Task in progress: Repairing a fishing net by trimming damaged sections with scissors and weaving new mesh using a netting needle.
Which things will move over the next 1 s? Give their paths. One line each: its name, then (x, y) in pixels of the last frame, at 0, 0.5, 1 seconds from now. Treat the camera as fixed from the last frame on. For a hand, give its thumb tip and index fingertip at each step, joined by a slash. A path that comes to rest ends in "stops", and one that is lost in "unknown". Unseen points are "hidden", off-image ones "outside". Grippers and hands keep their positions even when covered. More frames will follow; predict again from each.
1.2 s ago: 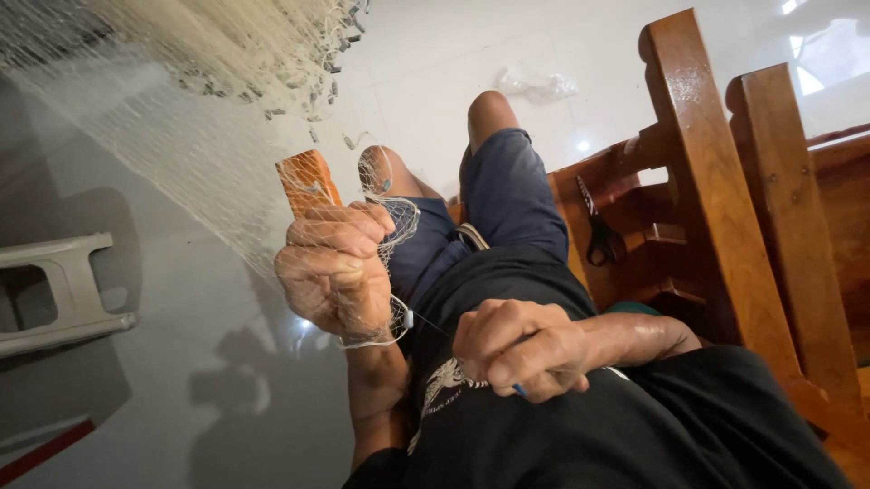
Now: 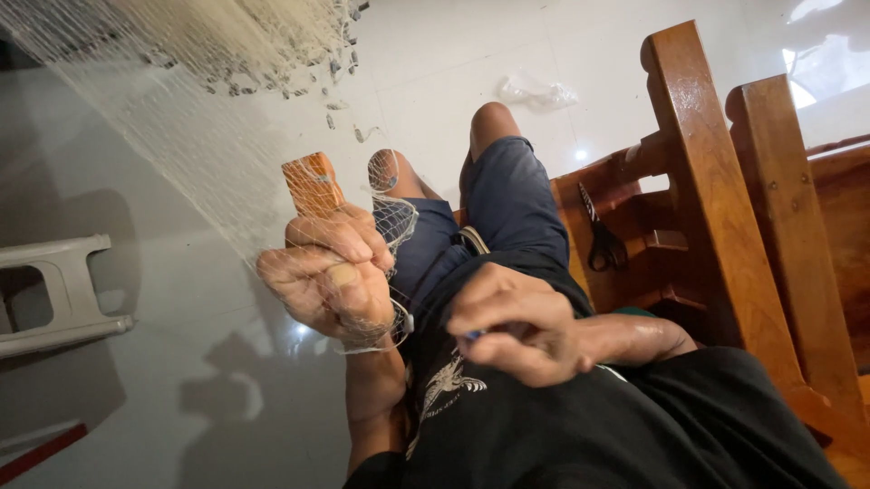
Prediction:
wooden mesh gauge: (317, 194) (309, 197) (283, 209)
blue netting needle: (473, 336) (431, 276) (340, 281)
white fishing net: (224, 111) (219, 118) (185, 134)
left hand: (353, 261)/(338, 270) (324, 267)/(309, 279) (288, 303)/(277, 290)
right hand: (475, 347)/(455, 328) (435, 287)/(408, 265) (387, 276)/(362, 265)

